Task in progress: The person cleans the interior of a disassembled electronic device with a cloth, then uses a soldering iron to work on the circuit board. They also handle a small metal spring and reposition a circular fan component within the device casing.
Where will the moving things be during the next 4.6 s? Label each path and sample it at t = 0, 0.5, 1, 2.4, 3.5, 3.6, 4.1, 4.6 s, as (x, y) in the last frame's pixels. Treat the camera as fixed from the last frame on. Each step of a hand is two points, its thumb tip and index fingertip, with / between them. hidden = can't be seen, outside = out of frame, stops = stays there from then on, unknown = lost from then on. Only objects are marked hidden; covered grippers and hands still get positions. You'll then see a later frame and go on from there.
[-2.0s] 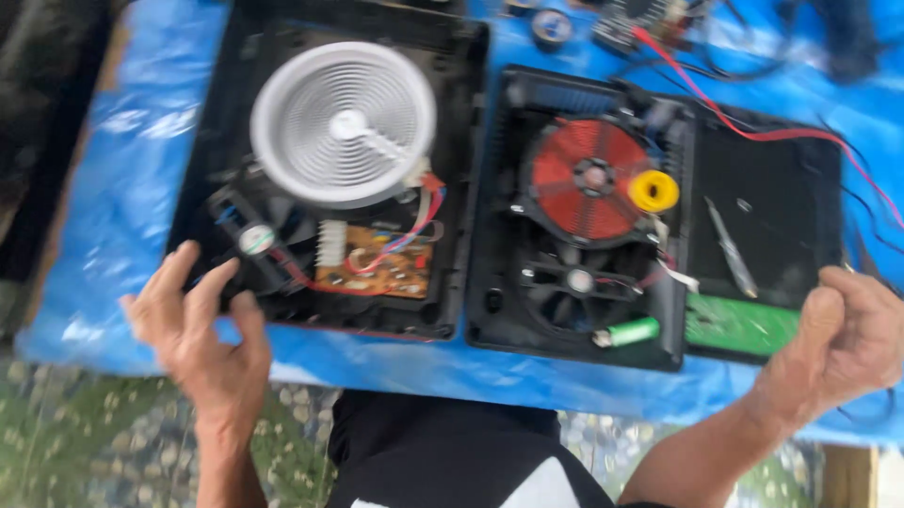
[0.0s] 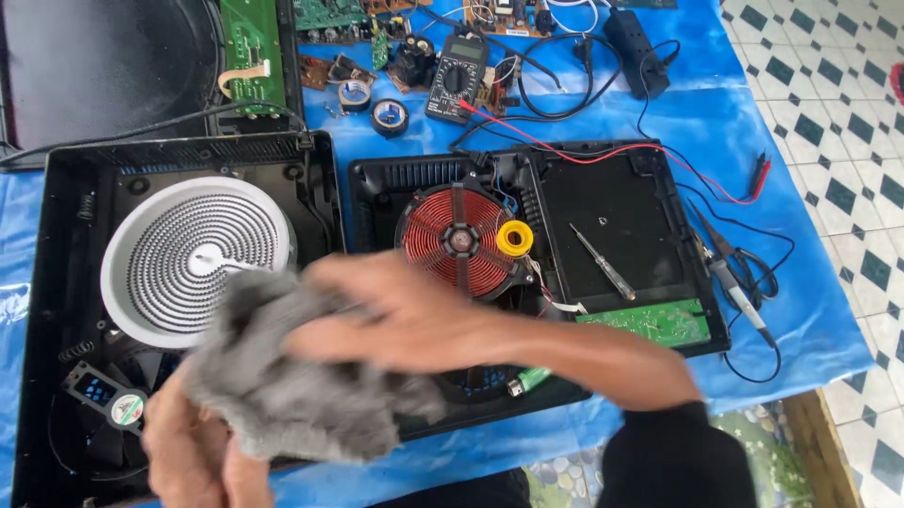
grey cloth: (299, 370) outside outside outside outside (7, 483) (56, 421) (63, 399)
left hand: (245, 406)/(186, 374) outside/(61, 492) (5, 440)/outside (77, 441)/(52, 416) outside outside outside/(5, 475) (10, 454)/outside
right hand: (305, 335)/(299, 318) outside outside outside outside outside outside/(35, 344) (13, 327)/(60, 305)

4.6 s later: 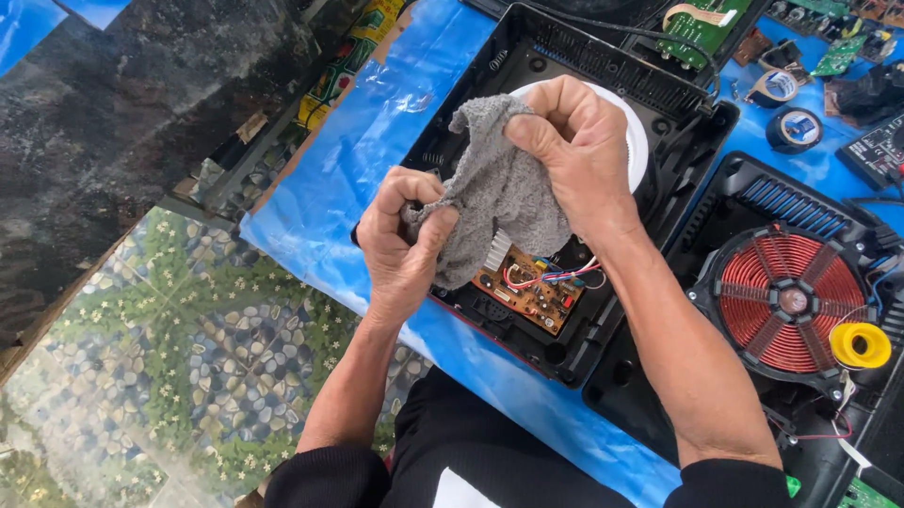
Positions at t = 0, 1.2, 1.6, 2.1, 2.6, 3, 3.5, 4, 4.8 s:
grey cloth: (490, 190) (450, 137) (426, 216) (432, 207) (389, 229) (346, 186) (520, 66) (585, 218) (496, 142)
left hand: (450, 202)/(435, 204) (417, 156)/(428, 88) (354, 218)/(349, 188) (347, 232)/(353, 215) (345, 227)/(315, 173) (339, 215)/(363, 167) (421, 251)/(395, 195) (445, 257)/(447, 231) (467, 260)/(469, 237)
right hand: (505, 120)/(529, 124) (431, 116)/(440, 57) (410, 200)/(411, 155) (416, 181)/(423, 151) (379, 225)/(389, 186) (338, 178)/(353, 163) (551, 11)/outside (509, 220)/(510, 208) (476, 110)/(481, 79)

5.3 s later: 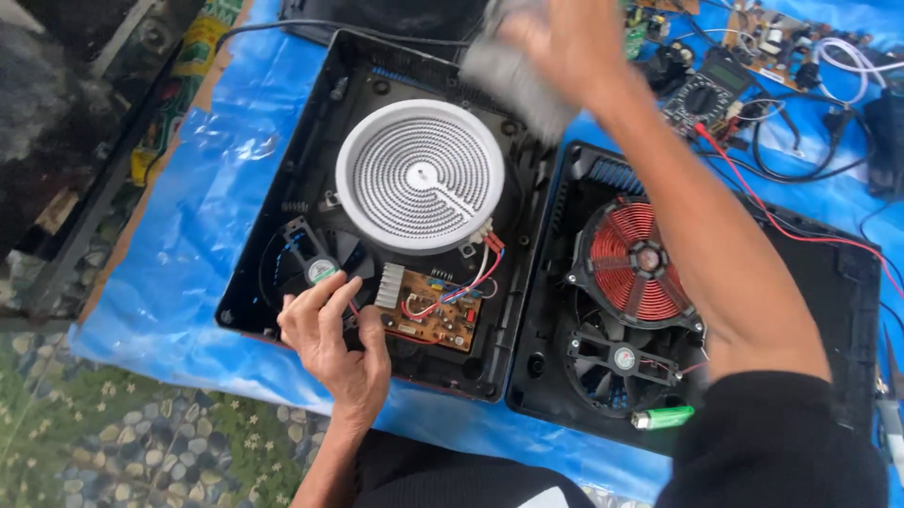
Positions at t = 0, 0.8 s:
grey cloth: (511, 73) (352, 174)
right hand: (498, 51)/(501, 24) (317, 141)/(316, 120)

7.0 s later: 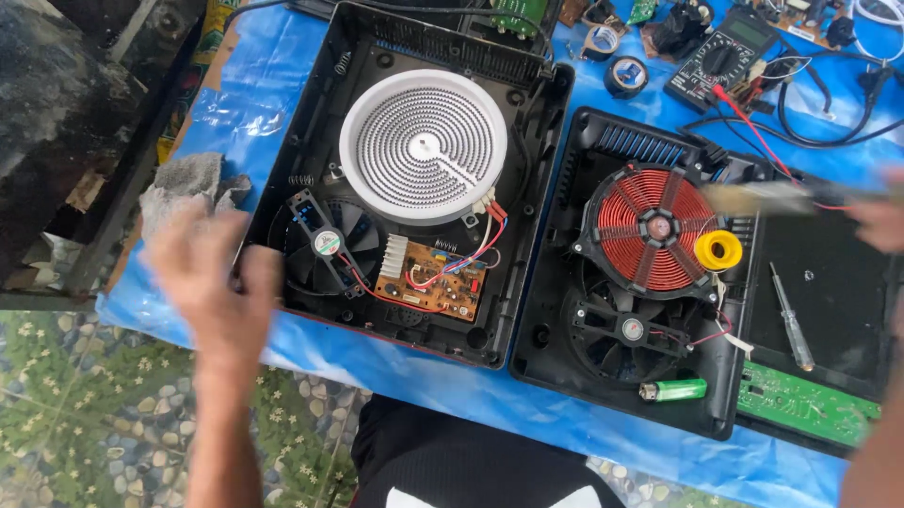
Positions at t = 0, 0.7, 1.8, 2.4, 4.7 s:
black-handled paintbrush: (805, 196) (387, 56) outside (380, 129) outside
left hand: (261, 245)/(242, 214) (480, 308)/(471, 279) stops
right hand: (896, 186)/(837, 156) (381, 39)/(380, 43) outside (368, 124)/(374, 135) outside

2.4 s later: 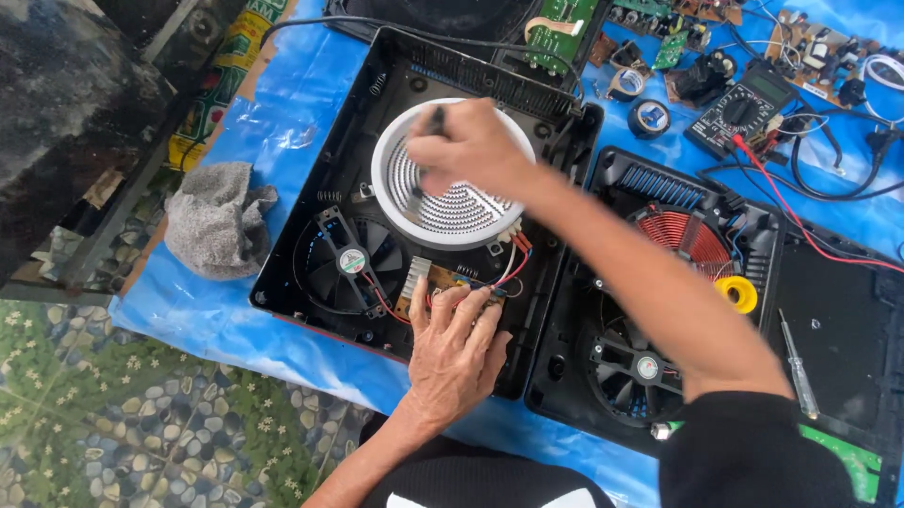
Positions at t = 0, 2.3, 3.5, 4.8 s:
black-handled paintbrush: (427, 155) (517, 22) (468, 54) (437, 87)
right hand: (415, 150)/(419, 161) outside/(526, 15) (460, 27)/(455, 32) (443, 52)/(445, 52)

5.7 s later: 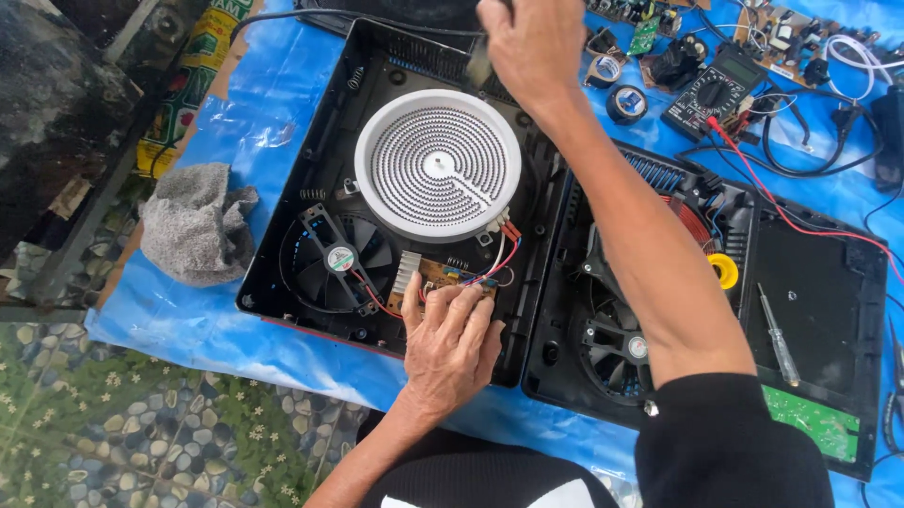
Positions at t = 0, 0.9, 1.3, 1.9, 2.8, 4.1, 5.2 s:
black-handled paintbrush: (486, 49) (418, 56) (462, 40) (463, 36) (471, 151) (546, 172) (704, 265)
left hand: (499, 321)/(490, 301) (499, 319)/(491, 300) (500, 320)/(492, 300) (500, 318)/(493, 300) (499, 321)/(498, 301) (477, 359)/(481, 338) (508, 316)/(479, 251)
right hand: (494, 4)/(497, 15) (424, 17)/(426, 16) (465, 15)/(477, 21) (472, 8)/(473, 23) (469, 111)/(469, 114) (564, 167)/(556, 159) (744, 292)/(730, 278)

